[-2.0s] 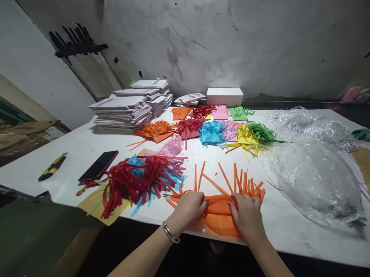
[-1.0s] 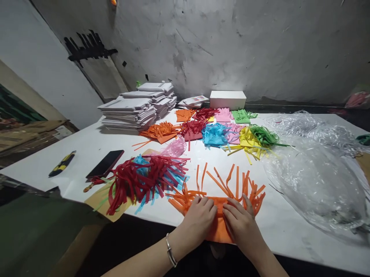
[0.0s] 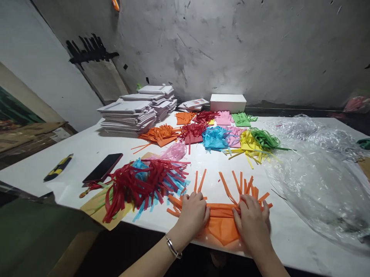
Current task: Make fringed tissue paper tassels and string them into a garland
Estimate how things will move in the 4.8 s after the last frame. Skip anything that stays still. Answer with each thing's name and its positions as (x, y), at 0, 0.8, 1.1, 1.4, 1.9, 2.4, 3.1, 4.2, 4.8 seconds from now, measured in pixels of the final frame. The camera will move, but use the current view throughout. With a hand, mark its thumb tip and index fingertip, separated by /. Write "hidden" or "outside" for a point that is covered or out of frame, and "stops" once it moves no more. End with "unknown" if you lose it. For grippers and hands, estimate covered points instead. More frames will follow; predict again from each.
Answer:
orange fringed tissue tassel: (221, 209) (220, 212) (221, 210) (221, 210) (219, 209) (222, 211) (224, 206) outside outside
orange fringed tissue tassel: (222, 233) (222, 233) (222, 233) (222, 233) (222, 233) (222, 233) (222, 233) hidden (216, 184)
left hand: (207, 205)/(205, 212) (210, 216)/(211, 221) (208, 211)/(209, 215) (209, 212)/(212, 215) (213, 213)/(214, 215) (212, 209)/(212, 212) unknown
right hand: (239, 205)/(236, 206) (231, 217)/(227, 223) (237, 210)/(233, 214) (234, 210)/(227, 215) (224, 211)/(222, 221) (236, 209)/(232, 214) (230, 206)/(224, 215) outside outside

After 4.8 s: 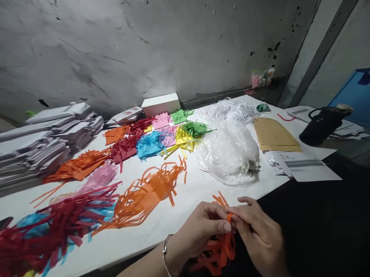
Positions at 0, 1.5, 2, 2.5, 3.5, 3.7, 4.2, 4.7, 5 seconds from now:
orange fringed tissue tassel: (221, 242) hidden hidden (216, 216) (174, 261) (166, 261) (156, 259) (44, 232) (53, 217)
left hand: (233, 226)/(230, 225) (230, 176)/(230, 182) (230, 173)/(230, 176) (210, 189)/(212, 194) (147, 243)/(155, 246) (139, 249)/(148, 250) (127, 253)/(128, 265) outside (117, 225)/(122, 207)

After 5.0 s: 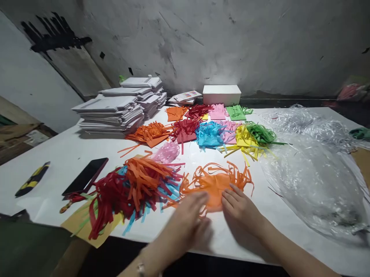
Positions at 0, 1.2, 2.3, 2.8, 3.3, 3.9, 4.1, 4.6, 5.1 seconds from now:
orange fringed tissue tassel: (215, 189) (222, 203) (225, 211) (223, 212) (227, 209) (226, 206) (225, 207) (225, 215) (221, 213)
left hand: (202, 212)/(206, 195) (207, 204)/(215, 195) (218, 229)/(225, 225) (216, 224)/(221, 230) (214, 201)/(211, 209) (219, 210)/(220, 206) (218, 214)/(220, 217) (212, 215)/(213, 222) (211, 206)/(209, 212)
right hand: (227, 203)/(220, 201) (239, 222)/(230, 213) (242, 199)/(244, 188) (239, 225)/(229, 223) (242, 200)/(240, 197) (232, 215)/(226, 214) (229, 215)/(225, 213) (240, 214)/(239, 220) (233, 211)/(230, 213)

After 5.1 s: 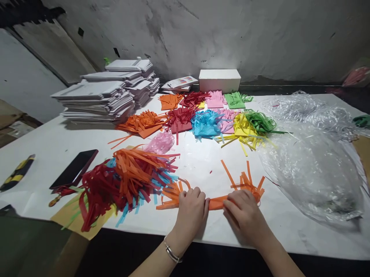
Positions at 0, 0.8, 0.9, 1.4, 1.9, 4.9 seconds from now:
left hand: (206, 197)/(204, 203) (207, 208)/(209, 213) (205, 205)/(208, 211) (211, 209)/(213, 210) (209, 207)/(211, 212) (319, 198)/(316, 204)
right hand: (228, 202)/(225, 204) (237, 204)/(233, 209) (235, 200)/(233, 205) (222, 204)/(221, 211) (230, 205)/(228, 210) unknown

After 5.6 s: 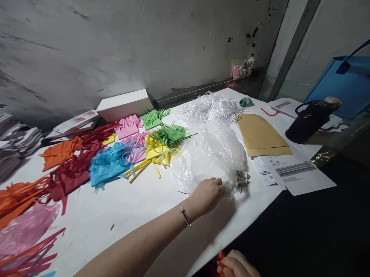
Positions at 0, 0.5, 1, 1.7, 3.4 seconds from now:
orange fringed tissue tassel: hidden (195, 274) outside hidden hidden
left hand: (221, 192)/(223, 198) (192, 270)/(199, 261) outside outside outside

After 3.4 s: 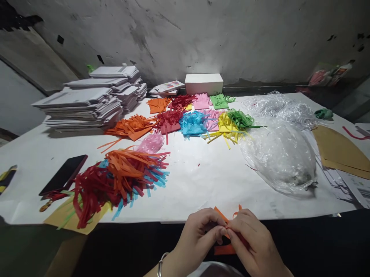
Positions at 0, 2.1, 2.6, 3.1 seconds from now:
orange fringed tissue tassel: (228, 233) hidden (93, 179) (93, 179)

